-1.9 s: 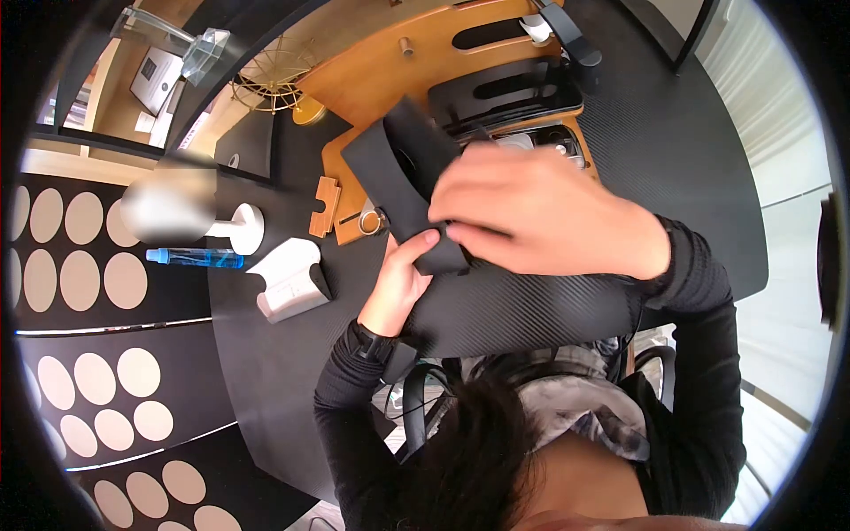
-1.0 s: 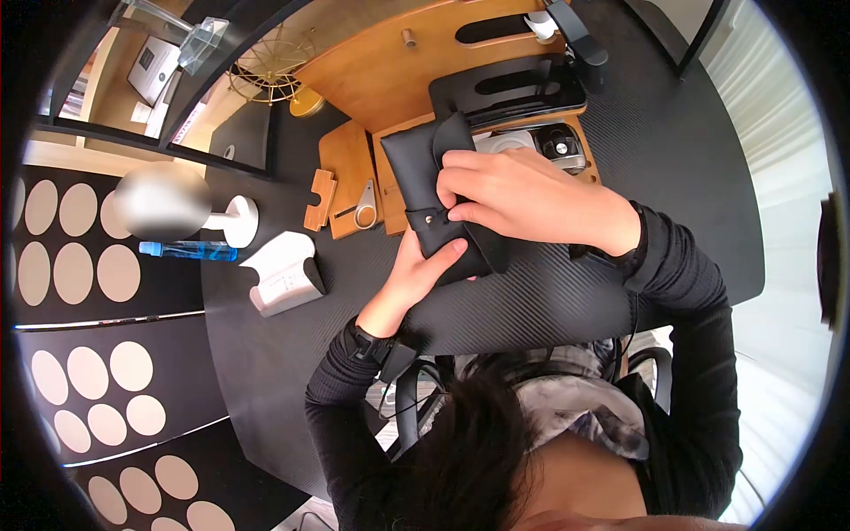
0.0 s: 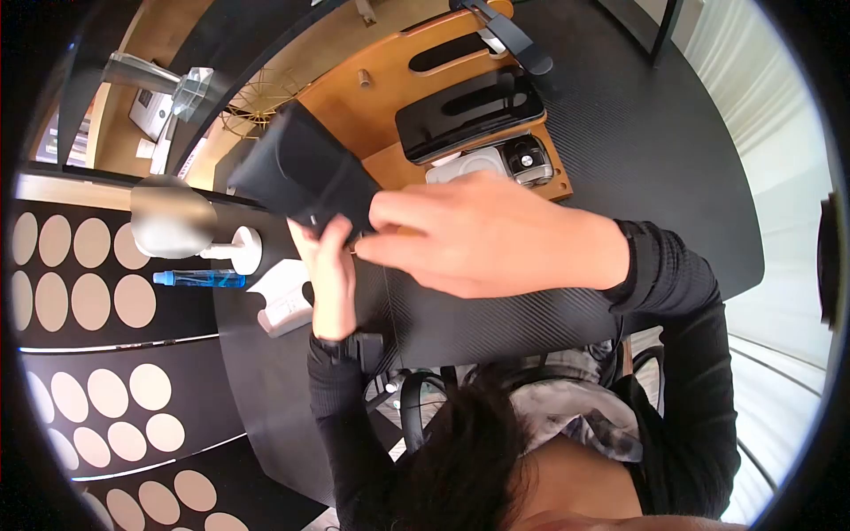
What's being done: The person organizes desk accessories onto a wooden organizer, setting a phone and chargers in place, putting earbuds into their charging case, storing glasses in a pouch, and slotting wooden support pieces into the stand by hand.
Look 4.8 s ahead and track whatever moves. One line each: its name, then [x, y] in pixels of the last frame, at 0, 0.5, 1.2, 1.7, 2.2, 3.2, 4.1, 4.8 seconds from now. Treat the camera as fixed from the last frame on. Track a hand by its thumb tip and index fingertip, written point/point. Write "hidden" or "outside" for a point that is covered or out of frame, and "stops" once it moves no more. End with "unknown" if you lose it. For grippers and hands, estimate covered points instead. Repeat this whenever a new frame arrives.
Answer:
black leather glasses pouch: [312, 173] [341, 134] [316, 133] [333, 144] [341, 145] [322, 109] stops
small notched wooden support piece: [297, 237] [297, 237] [300, 239] [316, 230] [322, 232] [329, 248] [333, 229] [330, 242]
left hand: [342, 214]/[308, 184] [350, 174]/[323, 151] [318, 239]/[310, 214] [314, 228]/[319, 214] [319, 232]/[325, 217] [344, 254]/[340, 231] [326, 234]/[327, 222] [315, 230]/[318, 215]
right hand: [420, 265]/[398, 252] [431, 237]/[415, 222] [355, 193]/[315, 169] [340, 127]/[314, 110] [345, 115]/[318, 106] [356, 250]/[340, 237] [348, 233]/[338, 224] [369, 246]/[347, 223]

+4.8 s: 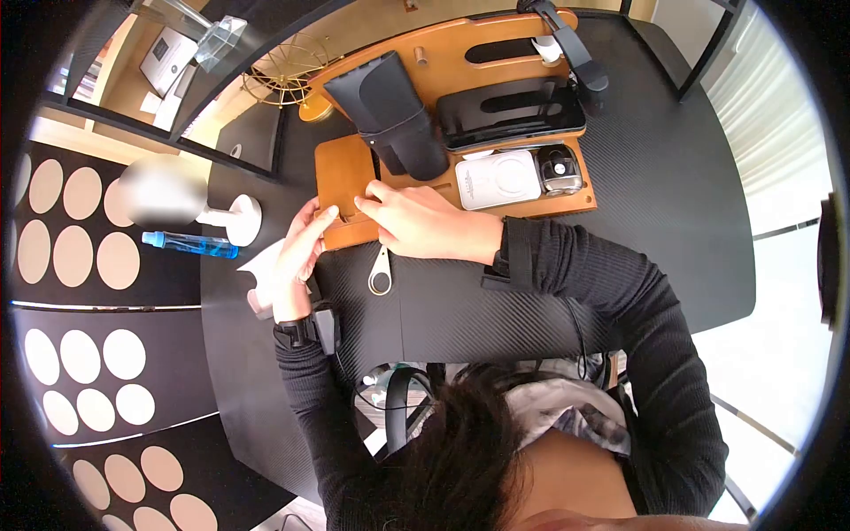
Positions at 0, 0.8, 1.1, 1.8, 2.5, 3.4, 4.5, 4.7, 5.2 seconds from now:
small notched wooden support piece: [348, 220] [410, 198] [410, 196] [409, 193] [409, 193] hidden [412, 201] stops
flat wooden stand board: [347, 183] [378, 150] [383, 142] [381, 136] [381, 136] [381, 136] [376, 165] [377, 179] [377, 184]
metal key ring fob: [380, 272] [380, 272] [380, 272] [405, 270] [436, 93] [431, 65] stops
gray card holder with white handwritten note: [263, 280] [263, 280] [263, 280] [286, 277] [406, 301] [378, 212] outside [436, 63] [411, 122]
left hand: [329, 206]/[333, 192] [402, 217]/[372, 161] [401, 211]/[375, 154] [260, 272]/[260, 248] [373, 282]/[380, 263] [323, 213]/[321, 179] [403, 221]/[382, 175] [401, 229]/[382, 183] [406, 228]/[384, 179]
right hand: [387, 230]/[367, 204] [427, 323]/[397, 307] [425, 322]/[397, 306] [426, 309]/[411, 309] [442, 89]/[415, 71] [411, 213]/[357, 122] outside [433, 50]/outside [403, 121]/[361, 92]

